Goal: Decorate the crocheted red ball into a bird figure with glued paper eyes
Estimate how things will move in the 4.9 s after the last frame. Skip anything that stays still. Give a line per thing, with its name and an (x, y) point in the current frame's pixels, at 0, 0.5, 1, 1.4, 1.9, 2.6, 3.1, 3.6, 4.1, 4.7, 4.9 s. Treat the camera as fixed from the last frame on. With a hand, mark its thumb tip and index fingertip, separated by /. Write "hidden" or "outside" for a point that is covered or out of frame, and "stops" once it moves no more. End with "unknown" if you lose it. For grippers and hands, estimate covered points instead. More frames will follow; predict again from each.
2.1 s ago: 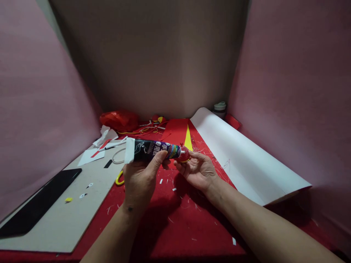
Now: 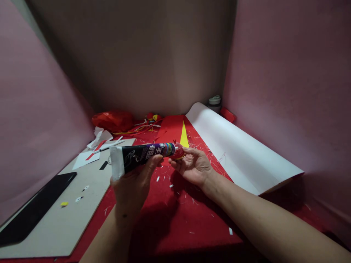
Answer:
black and purple glue tube: (144, 155) (143, 155) (143, 155) (143, 155) (143, 154) (140, 153) (134, 151) (133, 151) (136, 152) (139, 152) (139, 152)
left hand: (158, 154)/(152, 158) (156, 156)/(149, 157) (156, 154)/(151, 157) (157, 154)/(152, 158) (157, 154)/(148, 157) (154, 151)/(149, 154) (149, 150)/(143, 154) (150, 149)/(145, 153) (151, 150)/(149, 155) stops

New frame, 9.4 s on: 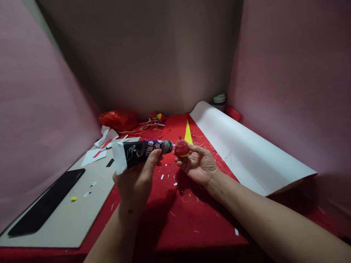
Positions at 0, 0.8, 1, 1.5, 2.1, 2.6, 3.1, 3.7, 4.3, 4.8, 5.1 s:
black and purple glue tube: (144, 150) (114, 142) (123, 159) (130, 168) stops
red and yellow crocheted ball: (182, 148) (183, 148) (182, 151) (182, 151) (180, 156) (180, 156) (181, 155) (183, 155) (183, 154) (185, 155) (187, 154)
left hand: (158, 150)/(152, 151) (123, 139)/(121, 142) (129, 154)/(127, 159) (118, 161)/(105, 154) (79, 191)/(82, 191) (85, 198)/(89, 198) (84, 192)/(90, 191) (82, 200)/(87, 199) (78, 199)/(83, 198) (78, 197)/(82, 196) (79, 193)/(86, 193)
right hand: (187, 145)/(183, 143) (188, 146)/(182, 145) (187, 148)/(181, 147) (187, 148)/(181, 147) (184, 153)/(180, 150) (183, 153)/(179, 150) (184, 153)/(180, 149) (186, 153)/(181, 150) (186, 153)/(181, 150) (187, 154)/(184, 149) (189, 153)/(186, 149)

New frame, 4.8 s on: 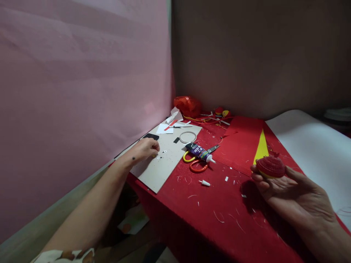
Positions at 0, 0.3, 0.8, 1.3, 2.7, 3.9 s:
white and black paper eye: (165, 151) (165, 151) hidden hidden (175, 151) (265, 161)
left hand: (156, 153)/(157, 154) (158, 151)/(160, 153) (163, 152)/(162, 154) (165, 151)/(164, 153) (174, 152)/(173, 154) (264, 160)/(260, 159)
right hand: (279, 169)/(267, 160) (281, 169)/(270, 161) (280, 170)/(269, 162) (281, 169)/(267, 161) (281, 167)/(268, 159) (288, 162)/(271, 155)

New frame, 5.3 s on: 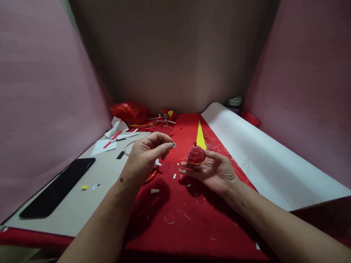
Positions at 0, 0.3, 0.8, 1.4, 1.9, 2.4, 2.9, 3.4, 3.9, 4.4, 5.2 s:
white and black paper eye: (174, 145) (184, 153) (188, 158) (187, 161) (187, 161) (189, 159) (193, 154) (194, 152) (194, 152) (197, 151) (198, 147)
left hand: (173, 144)/(172, 144) (185, 152)/(181, 150) (186, 158)/(184, 154) (186, 157)/(182, 148) (185, 158)/(184, 145) (185, 156)/(181, 141) (189, 160)/(182, 154) (193, 161)/(187, 157) (187, 161)/(187, 163) (184, 156)/(181, 156) (199, 167)/(195, 170)
right hand: (205, 151)/(196, 152) (203, 152)/(194, 153) (200, 154)/(194, 156) (199, 156)/(192, 158) (199, 156)/(191, 157) (201, 155)/(193, 156) (204, 153)/(195, 153) (204, 152)/(195, 151) (204, 152)/(198, 150) (205, 152)/(198, 149) (204, 148)/(199, 147)

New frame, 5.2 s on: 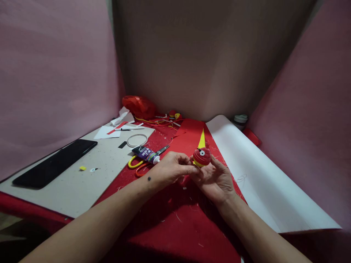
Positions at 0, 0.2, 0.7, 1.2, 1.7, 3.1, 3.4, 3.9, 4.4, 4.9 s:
red and yellow crocheted ball: (202, 157) (202, 157) (202, 158) (193, 164) (177, 176) (158, 176) (120, 193) (88, 208) (82, 226) (85, 221)
white and black paper eye: (202, 153) (203, 152) (203, 154) (195, 160) (179, 170) (158, 169) (119, 188) (80, 207) (83, 236) (84, 227)
left hand: (201, 171)/(196, 174) (197, 172)/(199, 176) (178, 193)/(178, 194) (178, 180)/(181, 172) (133, 203)/(136, 189) unknown
right hand: (209, 155)/(203, 153) (210, 155)/(202, 154) (210, 156)/(202, 154) (204, 161)/(192, 159) (187, 173)/(174, 168) (165, 173)/(159, 168) (128, 186)/(124, 181) (93, 201)/(87, 194) (90, 222)/(85, 184) (90, 223)/(85, 183)

